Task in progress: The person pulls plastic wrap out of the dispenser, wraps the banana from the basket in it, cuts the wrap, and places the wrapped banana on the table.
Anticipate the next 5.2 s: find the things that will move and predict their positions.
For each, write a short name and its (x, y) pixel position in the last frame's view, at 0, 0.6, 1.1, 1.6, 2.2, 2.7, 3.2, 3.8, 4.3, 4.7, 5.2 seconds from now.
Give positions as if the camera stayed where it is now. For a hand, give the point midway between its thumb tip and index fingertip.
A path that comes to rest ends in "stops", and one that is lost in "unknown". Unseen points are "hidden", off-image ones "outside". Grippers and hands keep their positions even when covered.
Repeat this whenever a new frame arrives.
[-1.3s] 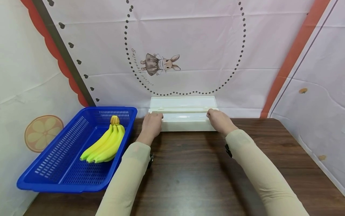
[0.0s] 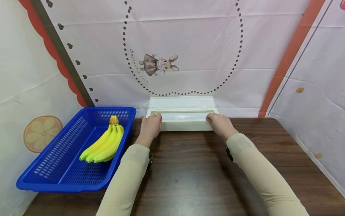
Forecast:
left hand: (158, 120) (158, 121) (158, 123) (157, 125) (157, 126) (157, 127) (157, 126) (157, 125) (157, 122) stops

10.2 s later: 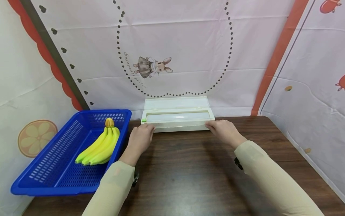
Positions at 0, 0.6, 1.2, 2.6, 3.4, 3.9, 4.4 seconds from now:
clear plastic wrap sheet: (180, 122) (179, 123) (179, 125) (179, 128) (179, 130) stops
left hand: (152, 129) (152, 129) (152, 130) (151, 138) (152, 140) (152, 142) (152, 144)
right hand: (204, 126) (205, 127) (205, 129) (205, 136) (205, 138) (205, 140) (205, 142)

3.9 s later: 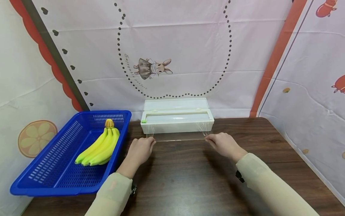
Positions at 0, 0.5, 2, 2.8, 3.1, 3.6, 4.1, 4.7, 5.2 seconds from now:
clear plastic wrap sheet: (179, 131) (179, 132) (179, 135) (179, 137) (179, 137) (179, 138) (179, 139) stops
left hand: (152, 143) (152, 145) (152, 151) (152, 155) (153, 156) (153, 158) (152, 160) (152, 163) (152, 165)
right hand: (204, 141) (204, 143) (204, 148) (205, 152) (204, 153) (204, 156) (205, 157) (205, 160) (206, 162)

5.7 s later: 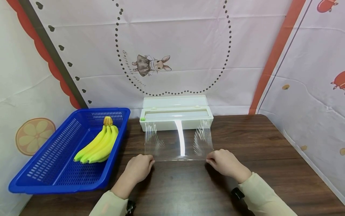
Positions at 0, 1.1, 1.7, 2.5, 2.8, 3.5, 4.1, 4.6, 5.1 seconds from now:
clear plastic wrap sheet: (179, 140) (179, 143) (179, 144) (179, 146) (179, 147) (179, 149) (179, 151) stops
left hand: (151, 165) (151, 170) (150, 173) (150, 176) (150, 178) (150, 183) (149, 186) (149, 189) (148, 190)
right hand: (205, 162) (206, 168) (206, 171) (207, 177) (207, 178) (208, 182) (209, 185) (210, 188) (211, 190)

